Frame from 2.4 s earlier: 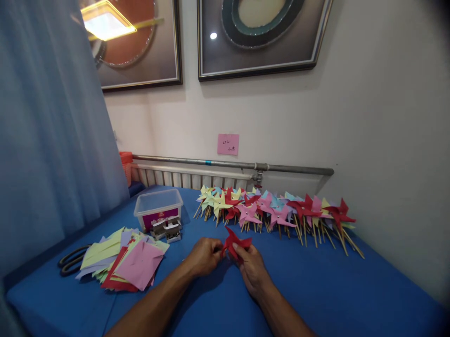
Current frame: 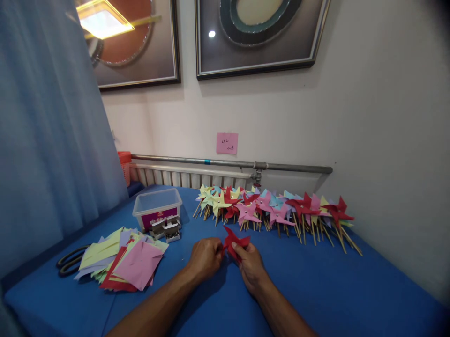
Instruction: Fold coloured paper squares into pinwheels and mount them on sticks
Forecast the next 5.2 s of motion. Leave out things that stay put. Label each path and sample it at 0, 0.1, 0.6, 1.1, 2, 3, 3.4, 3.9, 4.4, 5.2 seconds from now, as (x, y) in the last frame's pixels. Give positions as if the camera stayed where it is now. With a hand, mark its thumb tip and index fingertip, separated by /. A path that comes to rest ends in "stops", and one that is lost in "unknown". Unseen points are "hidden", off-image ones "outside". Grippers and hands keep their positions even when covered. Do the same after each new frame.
red paper pinwheel on a stick: (234, 243) (234, 243) (235, 243) (234, 242) (234, 242) (233, 225) (223, 214) (225, 215) (234, 215) (283, 213)
left hand: (218, 253)/(220, 256) (218, 252)/(221, 256) (218, 252)/(221, 257) (219, 250)/(221, 256) (219, 250)/(221, 256) (223, 247)/(220, 251) (224, 240)/(218, 243) (228, 243)/(221, 246) (221, 247)/(219, 252) (218, 249)/(218, 254)
right hand: (229, 240)/(232, 241) (229, 240)/(232, 240) (229, 240)/(233, 240) (230, 239)/(232, 239) (230, 240)/(233, 240) (244, 231)/(244, 238) (219, 250)/(222, 255) (219, 250)/(223, 257) (235, 247)/(235, 253) (287, 236)/(284, 239)

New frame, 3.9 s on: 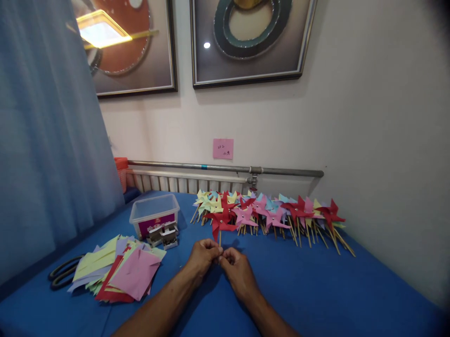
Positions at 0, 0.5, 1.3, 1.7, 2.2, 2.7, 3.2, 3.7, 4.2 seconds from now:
red paper pinwheel on a stick: (222, 220) (232, 220) (280, 216) (276, 214) (276, 214) (273, 215) (272, 212) (269, 212) (267, 212)
left hand: (226, 248)/(218, 251) (219, 252)/(217, 258) (216, 255)/(216, 260) stops
right hand: (217, 256)/(221, 262) (232, 252)/(233, 258) (283, 240)/(280, 243) (280, 237)/(278, 241) (277, 236)/(275, 241) (275, 237)/(275, 240) (271, 235)/(270, 240) (270, 236)/(269, 241) (268, 236)/(268, 243)

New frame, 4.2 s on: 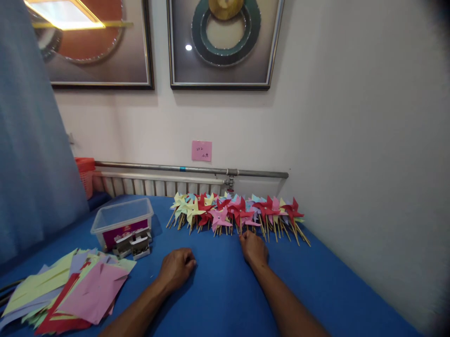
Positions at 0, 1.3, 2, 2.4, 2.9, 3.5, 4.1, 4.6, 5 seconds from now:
pale yellow paper square: (42, 284) (42, 284) (42, 284) (42, 284) (48, 270) (50, 269) (12, 271) (178, 251) (200, 255)
left hand: (192, 261)/(193, 263) (63, 319)/(70, 311) (44, 275)/(48, 269) (55, 272)/(57, 269) (55, 264)/(59, 263) (59, 277)/(66, 268) (29, 247)/(36, 249) (184, 233)/(179, 239) (201, 246)/(199, 251)
right hand: (241, 234)/(241, 240) (196, 276)/(203, 289) (196, 274)/(204, 286) (197, 273)/(204, 287) (197, 273)/(203, 287) (197, 273)/(204, 287) (196, 273)/(203, 288) (202, 252)/(200, 252) (202, 248)/(200, 256)

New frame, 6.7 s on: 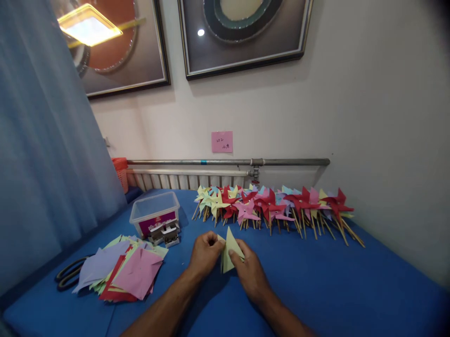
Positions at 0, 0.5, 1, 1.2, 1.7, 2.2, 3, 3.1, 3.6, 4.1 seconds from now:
left hand: (225, 239)/(219, 246) (222, 237)/(217, 244) (221, 238)/(218, 244) (215, 237)/(215, 242) (229, 240)/(221, 244) (233, 244)/(225, 244) (236, 249)/(235, 249) (236, 250)/(235, 249) (232, 244)/(232, 246) (232, 244)/(231, 245)
right hand: (228, 248)/(224, 243) (228, 251)/(232, 245) (235, 243)/(236, 243) (229, 248)/(228, 244) (228, 250)/(228, 243) (233, 247)/(233, 240) (232, 247)/(235, 239) (232, 246)/(235, 239) (239, 241)/(236, 242) (242, 237)/(237, 244)

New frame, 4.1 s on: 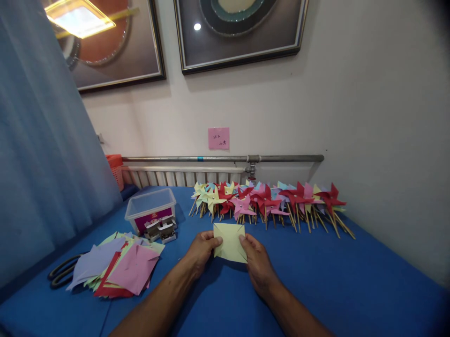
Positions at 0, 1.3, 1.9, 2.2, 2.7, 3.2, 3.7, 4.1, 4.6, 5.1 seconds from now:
left hand: (228, 238)/(227, 239) (229, 240)/(228, 239) (230, 240)/(225, 241) (227, 237)/(218, 240) (222, 241)/(227, 246) (224, 242)/(228, 247) (225, 244)/(229, 245) (231, 244)/(222, 248) stops
right hand: (238, 232)/(234, 238) (230, 240)/(227, 238) (231, 240)/(227, 236) (229, 240)/(226, 239) (230, 240)/(227, 241) (233, 235)/(229, 240) (231, 241)/(231, 238) (228, 242)/(228, 239) (226, 244)/(225, 240) (237, 234)/(236, 239)

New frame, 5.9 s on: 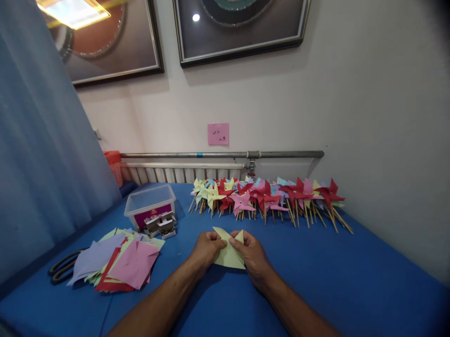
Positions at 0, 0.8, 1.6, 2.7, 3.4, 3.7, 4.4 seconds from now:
pale yellow paper square: (229, 249) (230, 248) (229, 247) (221, 243) (222, 243) (224, 245) (225, 246)
left hand: (230, 242)/(221, 245) (230, 240)/(222, 244) (232, 242)/(223, 243) (223, 236)/(215, 238) (224, 237)/(216, 238) (225, 240)/(219, 239) (228, 240)/(220, 241)
right hand: (228, 237)/(230, 236) (230, 237)/(233, 237) (228, 238)/(232, 238) (226, 240)/(225, 248) (228, 237)/(228, 243) (226, 239)/(228, 244) (226, 239)/(230, 239)

